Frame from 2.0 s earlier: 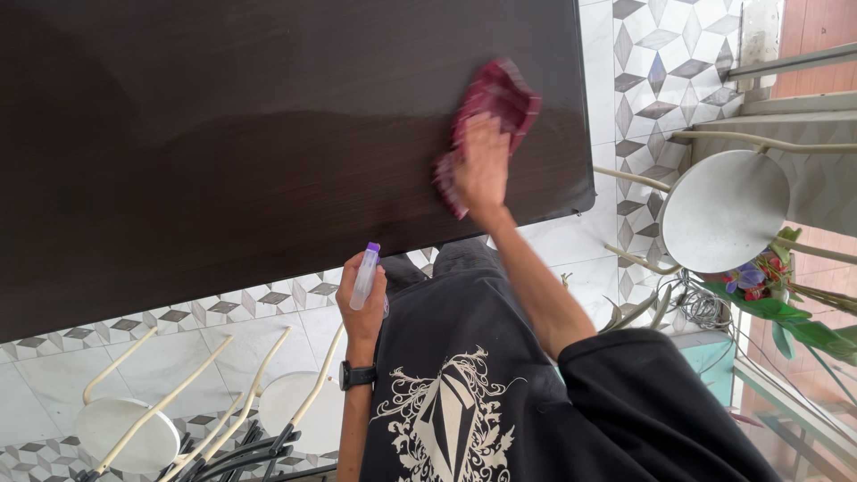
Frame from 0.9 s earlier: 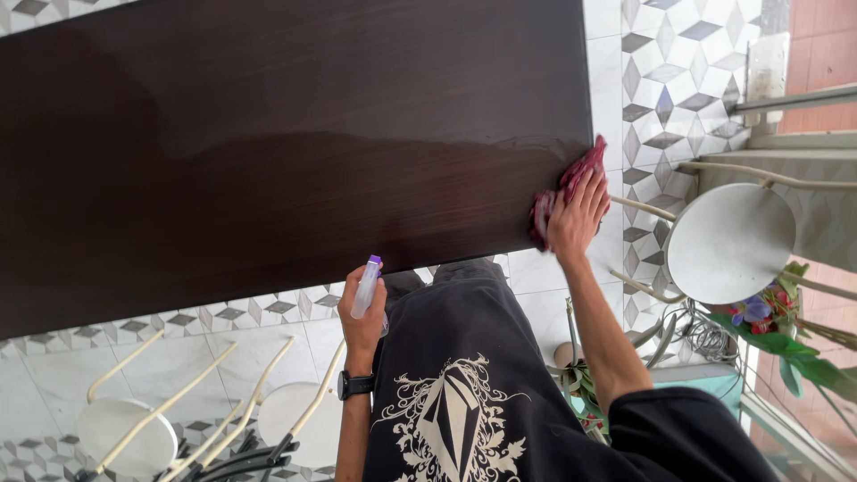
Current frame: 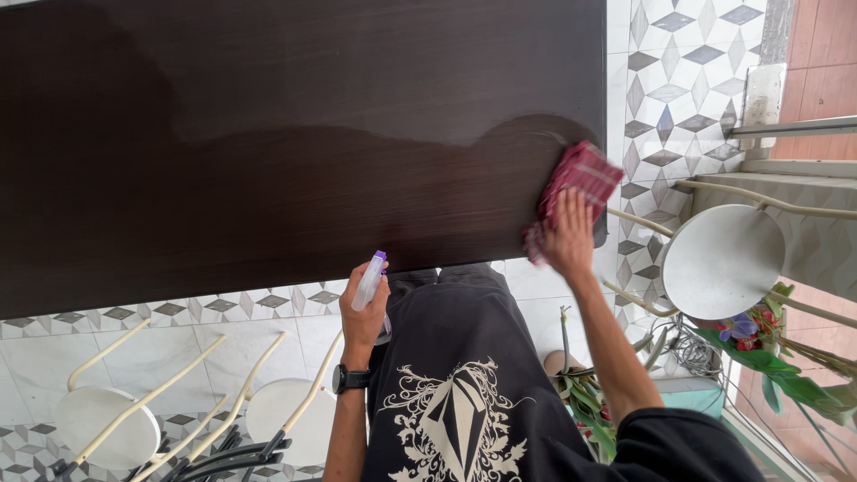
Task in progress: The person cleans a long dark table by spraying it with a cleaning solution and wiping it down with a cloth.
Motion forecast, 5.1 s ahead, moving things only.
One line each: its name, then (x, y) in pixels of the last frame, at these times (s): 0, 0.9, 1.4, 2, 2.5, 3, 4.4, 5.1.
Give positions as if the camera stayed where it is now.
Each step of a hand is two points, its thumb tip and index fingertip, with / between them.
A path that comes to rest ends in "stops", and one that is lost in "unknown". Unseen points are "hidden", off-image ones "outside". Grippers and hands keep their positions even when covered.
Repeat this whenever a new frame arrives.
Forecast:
red plaid cloth: (573, 195) (529, 220) (511, 149) (590, 203) (592, 192) (600, 44) (507, 120) (649, 14)
spray bottle with purple nozzle: (371, 284) (366, 281) (426, 264) (565, 176) (522, 202) (469, 242) (480, 238) (485, 235)
left hand: (386, 278)/(382, 265) (379, 272)/(375, 256) (437, 254)/(431, 240) (590, 174)/(570, 167) (543, 189)/(524, 180) (477, 226)/(456, 219) (482, 224)/(466, 215) (490, 224)/(473, 215)
right hand: (544, 218)/(562, 189) (505, 251)/(512, 215) (490, 181)/(490, 144) (591, 245)/(575, 217) (586, 231)/(577, 198) (566, 83)/(576, 40) (510, 178)/(494, 134) (637, 15)/outside

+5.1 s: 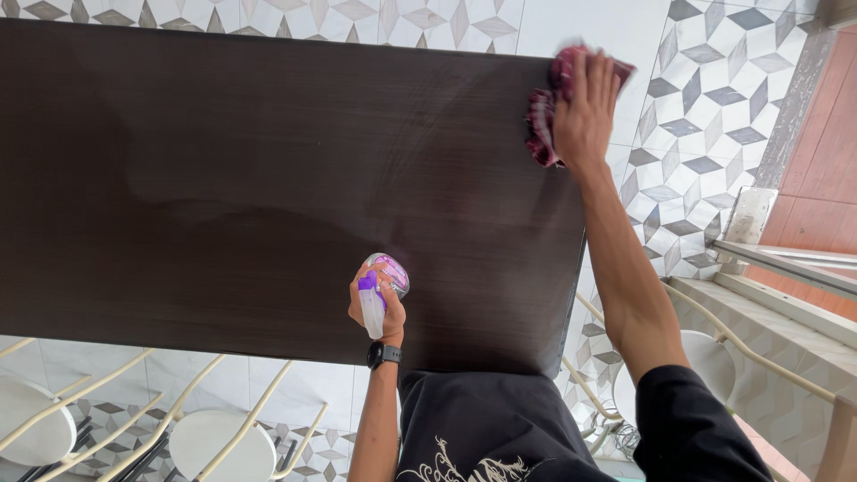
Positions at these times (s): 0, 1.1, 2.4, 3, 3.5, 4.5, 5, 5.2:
red plaid cloth: (568, 99) (394, 205) (318, 247) (469, 200) (277, 225) (475, 253) (418, 136) (310, 176)
spray bottle with purple nozzle: (379, 289) (381, 290) (216, 321) (206, 319) (204, 324) (254, 316) (213, 369) (219, 368)
left hand: (383, 280)/(372, 267) (386, 270)/(381, 268) (226, 310)/(218, 305) (218, 310)/(209, 291) (215, 313)/(202, 295) (266, 309)/(260, 293) (221, 354)/(210, 339) (225, 354)/(215, 342)
right hand: (558, 98)/(577, 52) (409, 249)/(386, 213) (303, 292)/(310, 247) (416, 208)/(479, 159) (249, 265)/(239, 207) (465, 239)/(509, 218) (408, 112)/(427, 76) (285, 183)/(287, 139)

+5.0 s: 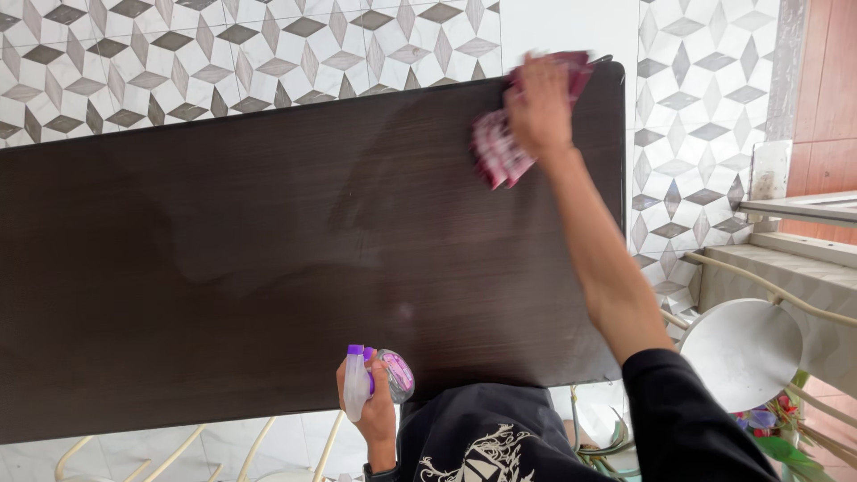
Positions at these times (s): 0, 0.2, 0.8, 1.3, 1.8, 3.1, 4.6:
red plaid cloth: (525, 115) (429, 172) (534, 220) (462, 196) (561, 280) (418, 331) (421, 261)
spray bottle with purple nozzle: (372, 378) (380, 375) (377, 357) (393, 360) (434, 305) (355, 366) (351, 389)
left hand: (377, 361)/(361, 349) (383, 359)/(370, 349) (385, 341)/(371, 328) (404, 346)/(391, 325) (449, 305)/(444, 285) (362, 348)/(351, 334) (364, 370)/(357, 353)
right hand: (513, 94)/(531, 54) (405, 185)/(406, 139) (511, 231)/(516, 189) (440, 212)/(436, 170) (543, 288)/(546, 251) (414, 363)/(384, 344) (395, 265)/(406, 230)

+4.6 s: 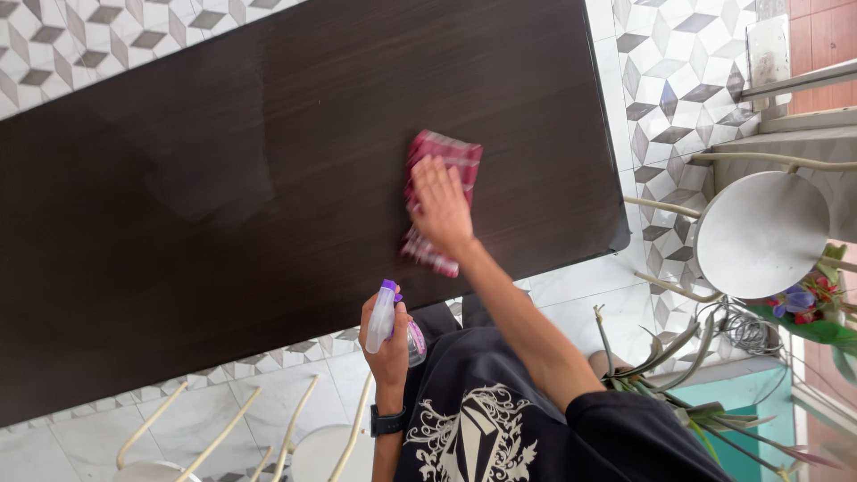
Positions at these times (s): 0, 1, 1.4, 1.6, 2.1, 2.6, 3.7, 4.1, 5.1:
red plaid cloth: (441, 195) (505, 241) (544, 222) (576, 230) (598, 172) (631, 14) (671, 82) (434, 160) (493, 197)
spray bottle with purple nozzle: (391, 323) (306, 307) (314, 292) (368, 281) (504, 282) (552, 274) (508, 290) (446, 326) (478, 315)
left hand: (401, 303)/(391, 289) (319, 292)/(315, 276) (326, 275)/(320, 260) (378, 267)/(371, 250) (516, 267)/(505, 253) (562, 257)/(546, 248) (519, 273)/(502, 262) (455, 307)/(438, 299) (492, 301)/(478, 287)
right hand: (415, 204)/(421, 164) (500, 230)/(530, 218) (571, 200)/(601, 191) (574, 219)/(608, 202) (592, 159)/(614, 120) outside (642, 81)/(667, 37) (428, 189)/(402, 153) (461, 231)/(491, 179)

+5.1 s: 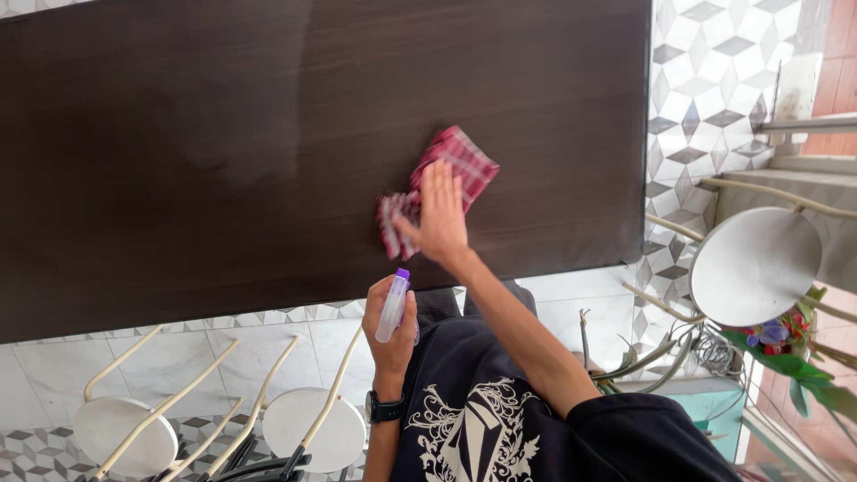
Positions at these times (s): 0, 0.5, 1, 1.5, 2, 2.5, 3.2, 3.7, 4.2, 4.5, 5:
red plaid cloth: (438, 187) (532, 238) (548, 253) (578, 155) (588, 175) (593, 17) (524, 197) (647, 72) (474, 73) (509, 56) (652, 82)
spray bottle with purple nozzle: (395, 308) (397, 312) (412, 310) (420, 297) (463, 242) (498, 270) (527, 272) (516, 263) (405, 275) (410, 248) (474, 232)
left hand: (411, 295)/(400, 279) (413, 300)/(404, 284) (429, 298)/(419, 281) (434, 282)/(423, 267) (478, 229)/(468, 214) (510, 253)/(497, 242) (537, 255)/(521, 244) (532, 249)/(520, 237) (420, 259)/(408, 247) (426, 234)/(415, 220) (491, 220)/(480, 204)
right hand: (400, 219)/(438, 168) (487, 263)/(533, 220) (533, 258)/(580, 236) (580, 158)/(620, 137) (596, 171)/(608, 165) (592, 26)/outside (517, 234)/(512, 192) (614, 74)/(642, 41) (438, 95)/(446, 53) (490, 57)/(505, 10) (663, 70)/(714, 39)

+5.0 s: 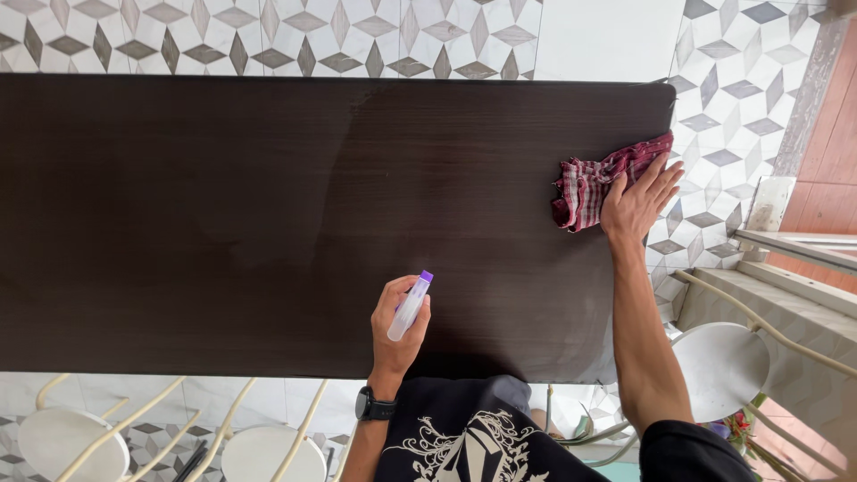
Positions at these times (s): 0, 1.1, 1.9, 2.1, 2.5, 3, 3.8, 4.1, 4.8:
red plaid cloth: (609, 181) (482, 278) (518, 196) (479, 259) (614, 295) (619, 173) (609, 280) (619, 231) (411, 287)
spray bottle with purple nozzle: (410, 308) (434, 330) (428, 338) (447, 330) (483, 306) (431, 378) (427, 377) (417, 382) (285, 314)
left hand: (428, 299)/(421, 282) (450, 317)/(440, 302) (446, 324)/(436, 308) (463, 318)/(452, 302) (500, 299)/(490, 291) (441, 361)/(428, 350) (441, 360)/(426, 346) (431, 364)/(418, 349) (305, 306)/(301, 289)
right hand: (619, 173)/(667, 154) (469, 307)/(466, 268) (482, 218)/(504, 172) (457, 288)/(456, 246) (591, 296)/(611, 269) (589, 174)/(611, 140) (580, 301)/(588, 272) (591, 223)/(616, 198) (394, 308)/(401, 277)

